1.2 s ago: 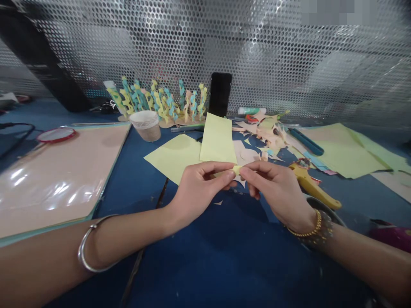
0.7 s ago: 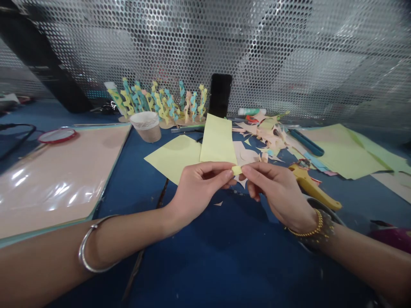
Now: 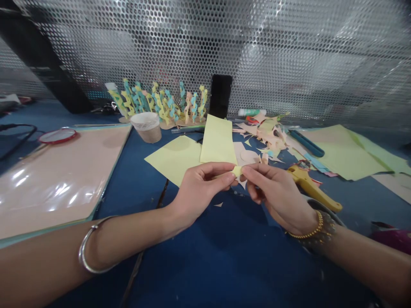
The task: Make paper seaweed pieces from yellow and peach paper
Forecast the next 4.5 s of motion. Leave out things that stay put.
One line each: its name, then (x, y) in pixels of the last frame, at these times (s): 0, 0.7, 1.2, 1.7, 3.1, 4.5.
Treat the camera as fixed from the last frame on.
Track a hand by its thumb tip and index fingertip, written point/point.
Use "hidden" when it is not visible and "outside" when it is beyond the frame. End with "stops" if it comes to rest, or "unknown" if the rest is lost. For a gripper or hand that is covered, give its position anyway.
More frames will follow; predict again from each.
right hand: (241, 167)/(240, 179) (243, 166)/(244, 182) (243, 169)/(239, 178) (239, 177)/(240, 183) (242, 173)/(241, 182) (243, 171)/(243, 184)

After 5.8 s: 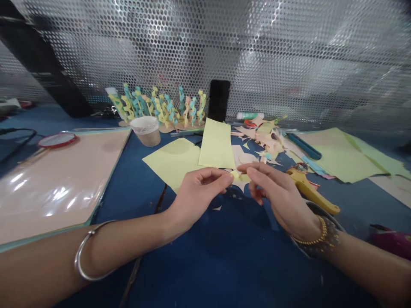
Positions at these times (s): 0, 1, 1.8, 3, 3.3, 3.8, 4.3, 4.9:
small folded yellow paper star: (236, 175) (236, 177) (235, 179) (235, 181) (236, 182) stops
left hand: (234, 175)/(233, 181) (234, 176)/(234, 176) (235, 175)/(235, 178) (237, 179)/(237, 175) (237, 180)/(238, 177) (236, 180)/(239, 176) (240, 186)/(242, 178) (234, 183)/(239, 179)
right hand: (247, 170)/(240, 174) (239, 177)/(234, 180) (238, 180)/(238, 184) (237, 185)/(238, 188) (238, 184)/(239, 189) (238, 183)/(239, 190) (238, 182)/(237, 190) (242, 179)/(240, 193)

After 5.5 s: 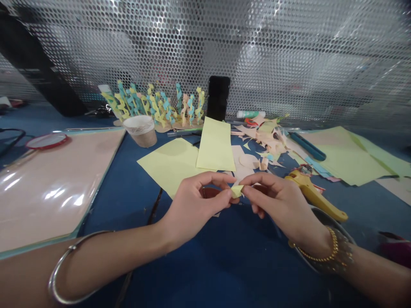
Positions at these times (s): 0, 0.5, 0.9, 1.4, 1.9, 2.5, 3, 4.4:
left hand: (235, 192)/(237, 184) (235, 190)/(238, 185) (235, 189)/(239, 183) (238, 189)/(237, 188) (236, 188)/(236, 194) (234, 185)/(235, 190) (232, 182)/(234, 188) (237, 188)/(236, 193)
right hand: (242, 188)/(240, 188) (238, 195)/(237, 198) (236, 195)/(235, 198) (238, 193)/(236, 198) (237, 193)/(236, 197) (236, 193)/(235, 199) (241, 183)/(238, 198) (236, 191)/(237, 197)

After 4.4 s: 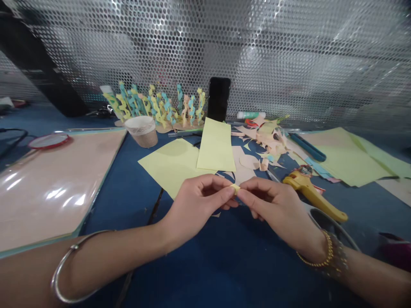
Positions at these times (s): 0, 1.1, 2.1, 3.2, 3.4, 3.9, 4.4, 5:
left hand: (238, 188)/(236, 193) (233, 184)/(235, 193) (237, 190)/(236, 199) (237, 192)/(237, 200) (238, 193)/(238, 200) (238, 192)/(240, 196) (235, 187)/(238, 190) (234, 187)/(232, 184)
right hand: (237, 191)/(237, 198) (239, 192)/(239, 186) (237, 198)/(242, 198) (236, 199)/(242, 190) (235, 202)/(240, 188) (236, 195)/(240, 185) (236, 196)/(235, 188) (236, 195)/(234, 187)

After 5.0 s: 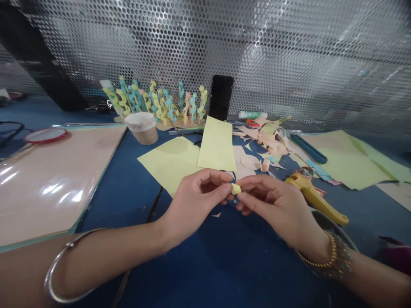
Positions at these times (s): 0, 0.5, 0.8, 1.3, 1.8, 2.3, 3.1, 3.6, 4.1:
left hand: (235, 187)/(234, 184) (237, 189)/(241, 178) (239, 192)/(240, 176) (238, 192)/(237, 181) (240, 192)/(237, 185) (236, 187)/(233, 182) (238, 189)/(237, 185) (237, 190)/(236, 178) (240, 191)/(238, 186)
right hand: (237, 195)/(235, 187) (241, 190)/(240, 181) (239, 193)/(239, 183) (238, 194)/(240, 186) (243, 193)/(244, 188) (246, 193)/(242, 192) (249, 195)/(242, 197) (249, 189)/(244, 187) (250, 190)/(243, 190)

